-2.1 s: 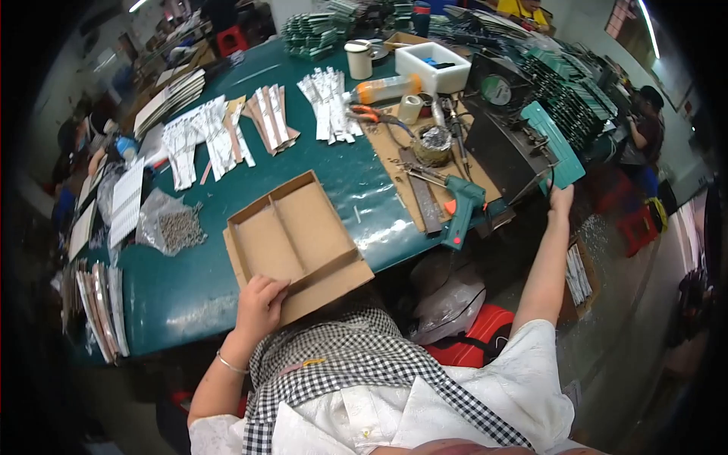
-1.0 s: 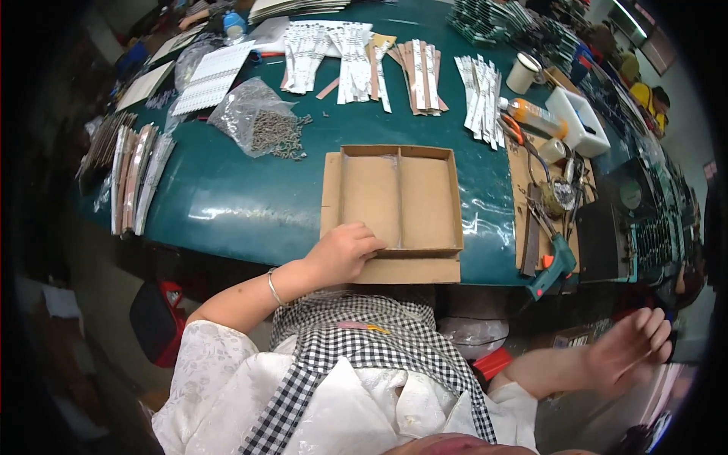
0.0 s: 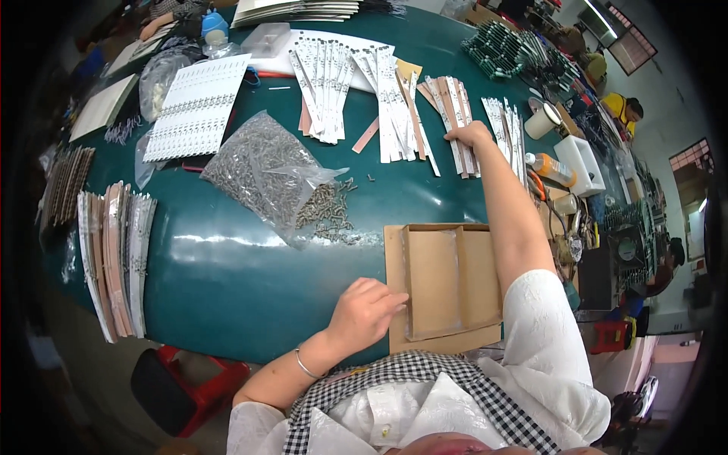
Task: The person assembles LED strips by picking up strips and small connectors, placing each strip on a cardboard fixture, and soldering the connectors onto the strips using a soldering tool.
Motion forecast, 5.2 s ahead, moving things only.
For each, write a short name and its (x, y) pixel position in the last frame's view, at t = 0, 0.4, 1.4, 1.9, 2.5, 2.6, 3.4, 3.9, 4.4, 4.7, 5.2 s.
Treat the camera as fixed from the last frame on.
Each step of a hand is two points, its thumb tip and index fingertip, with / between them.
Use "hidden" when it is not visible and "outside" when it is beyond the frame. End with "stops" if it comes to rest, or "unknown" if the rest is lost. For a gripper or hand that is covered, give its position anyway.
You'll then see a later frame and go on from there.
green soldering gun: (571, 293) (571, 293) (571, 293) (571, 293) (571, 293) (571, 293) (576, 299) (595, 292) (586, 280) (589, 285) (558, 303)
bundle of white and copper LED strips: (454, 119) (457, 118) (486, 235) (616, 238) (521, 281) (522, 279) (517, 279) (523, 271) stops
left hand: (398, 306)/(405, 298) (403, 320)/(410, 305) (522, 284)/(512, 238) (574, 275)/(591, 260) (513, 258)/(526, 261) (508, 256)/(524, 259) (488, 266)/(527, 255) (416, 341)/(456, 306) (426, 338)/(434, 334) (428, 341)/(436, 334) (455, 320)/(470, 309)
right hand: (447, 140)/(464, 138) (451, 137)/(474, 129) (481, 305)/(518, 254) (632, 334)/(633, 299) (520, 332)/(545, 311) (519, 330)/(544, 310) (563, 306)/(561, 303) (580, 293)/(579, 288) (569, 289)/(576, 286) (575, 294)/(582, 287) (533, 313)/(554, 298)

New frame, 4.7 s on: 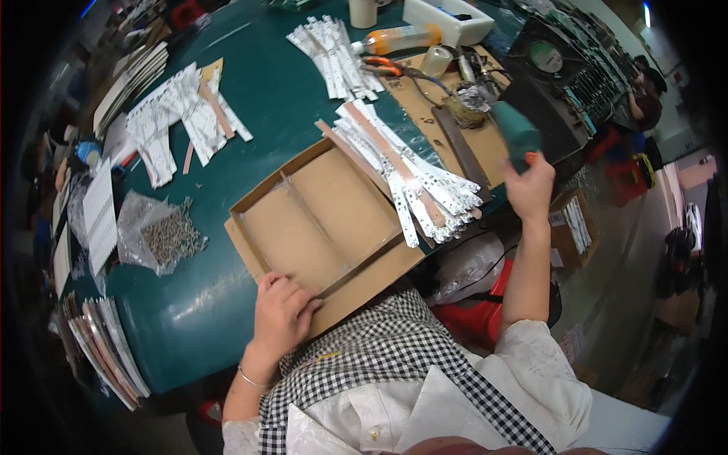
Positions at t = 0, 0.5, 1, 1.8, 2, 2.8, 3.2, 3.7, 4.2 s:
green soldering gun: (516, 132) (465, 179) (436, 167) (417, 218) (395, 241) (326, 216) (327, 222) (342, 239) (339, 261)
white LED strip: hidden hidden hidden (329, 241) (326, 244) (302, 251) stops
cardboard tray fixture: (321, 225) (308, 234) stops
small dark connector with leads: hidden hidden hidden hidden (209, 247) (306, 272) (309, 268) (317, 272) (320, 280)
left hand: (319, 303)/(316, 293) (319, 271)/(319, 253) (204, 247)/(201, 241) (217, 247)/(210, 240) (216, 253)/(208, 246) (300, 277)/(299, 260) (312, 276)/(304, 262) (311, 279)/(308, 262) (322, 283)/(309, 276)
right hand: (509, 155)/(517, 141) (451, 210)/(465, 177) (440, 194)/(450, 163) (398, 269)/(403, 228) (380, 277)/(386, 244) (316, 263)/(314, 232) (318, 269)/(314, 235) (326, 279)/(322, 255) (328, 284)/(321, 240)

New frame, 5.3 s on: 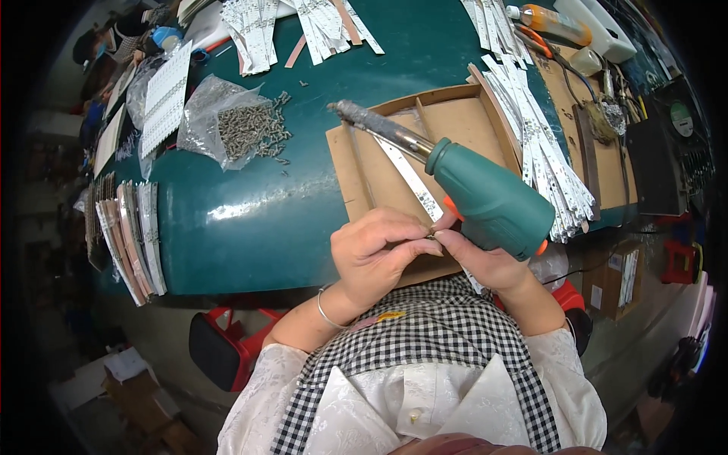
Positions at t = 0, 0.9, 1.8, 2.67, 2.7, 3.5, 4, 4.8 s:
green soldering gun: (489, 196) (512, 180) (492, 172) (497, 177) (497, 177) (505, 181) (521, 198) (534, 207)
small dark connector with leads: (432, 234) (442, 224) (436, 220) (444, 231) (444, 232) (441, 222) (420, 206) (419, 203)
left hand: (433, 241)/(422, 233) (429, 225)/(435, 200) (434, 225)/(429, 215) (440, 234)/(437, 224) (441, 236)/(438, 226) (436, 234)/(432, 216) (411, 211)/(415, 202) (412, 206)/(414, 200)
right hand: (442, 236)/(449, 199) (454, 230)/(474, 176) (445, 222)/(458, 181) (449, 229)/(461, 178) (451, 229)/(462, 178) (447, 230)/(462, 184) (472, 243)/(488, 193) (486, 253)/(502, 200)

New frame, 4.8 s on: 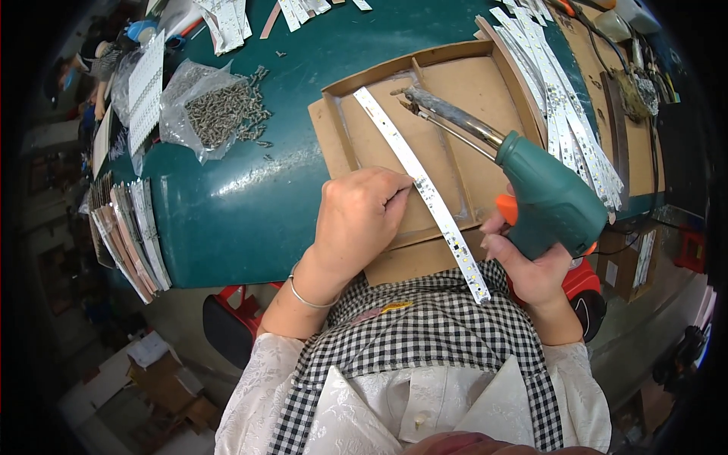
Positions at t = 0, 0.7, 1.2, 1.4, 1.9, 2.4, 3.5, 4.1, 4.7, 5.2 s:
green soldering gun: (549, 193) (567, 223) (562, 214) (565, 210) (562, 208) (596, 202) (565, 215) (566, 214) (625, 214) (628, 202)
left hand: (406, 186)/(408, 180) (405, 186)/(405, 184) (405, 186)/(405, 185) (405, 186)/(405, 185) (405, 186)/(403, 185) (405, 186)/(403, 185) (400, 186)/(401, 175) (400, 184)/(399, 179) (398, 186)/(399, 181) (425, 249)/(439, 236)
right hand: (491, 242)/(511, 183) (542, 283)/(549, 222) (538, 276)/(540, 224) (541, 272)/(543, 218) (539, 266)/(543, 227) (569, 267)/(568, 205) (537, 274)/(552, 207) (534, 278)/(544, 217) (578, 279)/(580, 201) (569, 215)/(604, 191)

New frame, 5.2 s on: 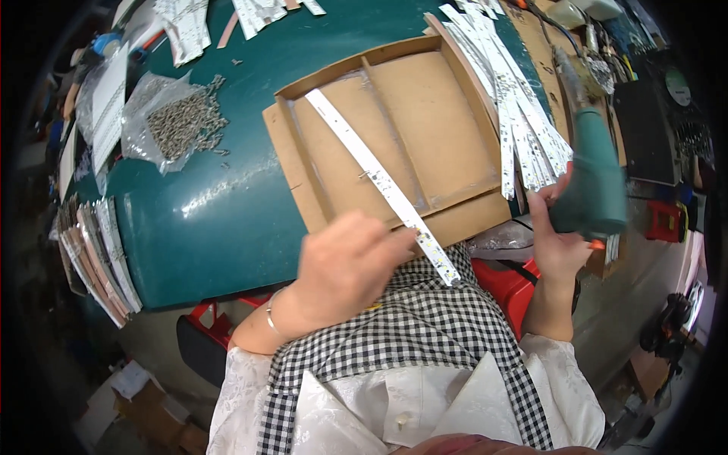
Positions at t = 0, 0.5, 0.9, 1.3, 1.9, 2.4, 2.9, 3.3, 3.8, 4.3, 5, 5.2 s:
green soldering gun: (594, 176) (549, 148) (609, 147) (638, 165) (551, 188) (512, 214) (528, 166) (486, 155) (493, 189) (485, 175) (512, 158) (516, 155)
white LED strip: (381, 180) (349, 181) (187, 251) (195, 248) stops
white LED strip: hidden hidden hidden (521, 85) (423, 134) (389, 172) (370, 183) stops
small dark connector with leads: (364, 175) (303, 193) (171, 253) (182, 248) stops
small dark connector with leads: hidden hidden hidden hidden hidden (311, 237) (351, 235) (388, 232) (380, 236) (390, 229) (362, 178) (364, 178)
left hand: (390, 244)/(403, 228) (392, 278)/(405, 270) (237, 284)/(230, 269) (234, 265)/(230, 260) (270, 267)/(263, 253) (312, 235)/(318, 213) (380, 237)/(388, 221) (388, 248)/(383, 221) (393, 248)/(385, 220) (381, 238)/(377, 229) (356, 186)/(356, 180) (356, 186)/(356, 180)
right hand: (534, 197)/(568, 169) (505, 180)/(529, 163) (555, 165)/(578, 129) (597, 182)/(607, 142) (486, 238)/(515, 176) (450, 258)/(476, 200) (435, 232)/(469, 151) (401, 243)/(418, 153) (400, 238)/(402, 171) (405, 231)/(406, 166) (439, 217)/(460, 144) (443, 217)/(464, 144)

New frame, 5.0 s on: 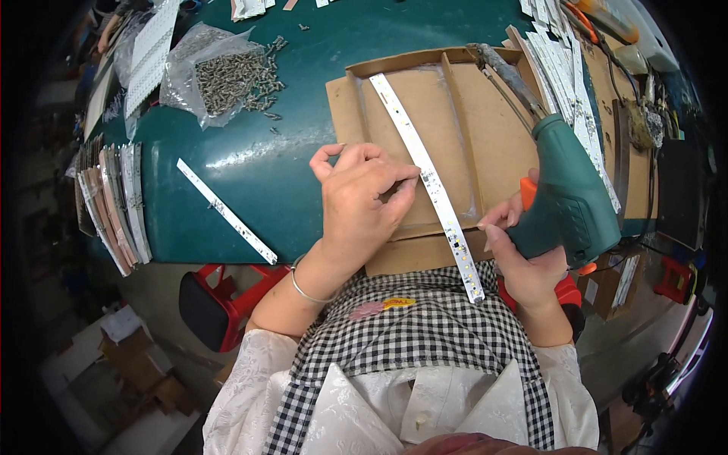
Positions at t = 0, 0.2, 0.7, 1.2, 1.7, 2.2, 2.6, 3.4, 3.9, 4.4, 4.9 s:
green soldering gun: (569, 191) (573, 189) (568, 187) (576, 196) (564, 186) (549, 179) (559, 192) (526, 201) (515, 200) (512, 195) (582, 237)
small dark connector with leads: (420, 174) (421, 174) (424, 176) (421, 176) (426, 200) (447, 217) (423, 172) (425, 175) stops
left hand: (410, 181)/(414, 174) (410, 180)/(413, 175) (409, 182)/(416, 178) (409, 182)/(415, 177) (413, 199)/(421, 194) (432, 229)/(438, 217) (415, 179)/(416, 175) (416, 180)/(419, 177) (414, 177)/(419, 175) (416, 178)/(421, 177) (416, 181)/(416, 181)
right hand: (487, 230)/(526, 165) (491, 231)/(528, 165) (492, 233)/(525, 170) (500, 235)/(537, 174) (482, 234)/(509, 166) (458, 224)/(479, 157) (481, 229)/(490, 190) (470, 244)/(484, 191) (470, 240)/(465, 209) (468, 239)/(467, 210) (541, 288)/(560, 221)

